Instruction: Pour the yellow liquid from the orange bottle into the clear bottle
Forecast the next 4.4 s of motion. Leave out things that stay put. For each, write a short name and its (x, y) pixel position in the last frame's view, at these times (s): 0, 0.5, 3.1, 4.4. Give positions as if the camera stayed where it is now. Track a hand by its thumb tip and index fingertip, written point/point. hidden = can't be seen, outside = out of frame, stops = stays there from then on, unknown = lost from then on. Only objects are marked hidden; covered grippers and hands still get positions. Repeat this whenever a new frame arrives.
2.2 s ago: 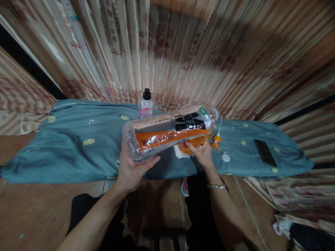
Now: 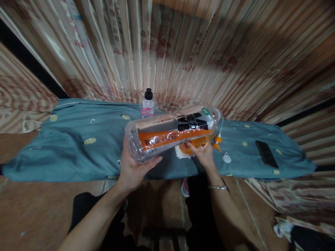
right hand: (186, 143)/(194, 139) (186, 143)/(193, 140) (201, 141)/(202, 147) (207, 142)/(201, 132)

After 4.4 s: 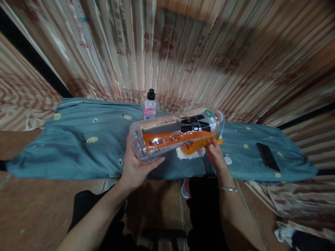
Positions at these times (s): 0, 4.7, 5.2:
left hand: (165, 156)/(144, 128) (166, 156)/(150, 134) unknown
right hand: (208, 143)/(202, 132) (187, 143)/(192, 141) (187, 143)/(192, 141)

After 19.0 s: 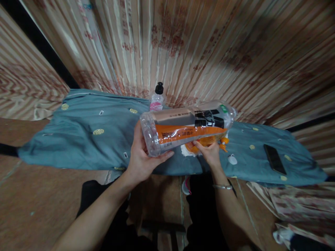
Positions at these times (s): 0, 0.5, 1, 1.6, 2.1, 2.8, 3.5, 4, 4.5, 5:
large clear plastic bottle with orange and black label: hidden hidden (186, 128) (187, 127) (191, 127) (191, 128) stops
right hand: (192, 141)/(198, 137) (192, 140)/(198, 137) (193, 140)/(198, 137) (194, 138)/(200, 135) (198, 138)/(205, 134) (196, 140)/(203, 135) stops

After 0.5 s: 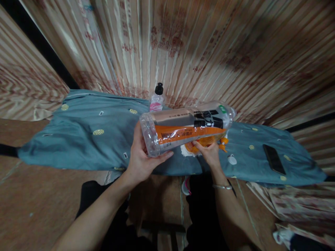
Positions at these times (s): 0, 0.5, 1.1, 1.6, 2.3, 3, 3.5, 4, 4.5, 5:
large clear plastic bottle with orange and black label: hidden (185, 128) (186, 127) (190, 127) (191, 128) stops
right hand: (192, 140)/(198, 137) (193, 140)/(198, 138) (194, 138)/(200, 135) (197, 138)/(204, 134) (196, 140)/(202, 136) stops

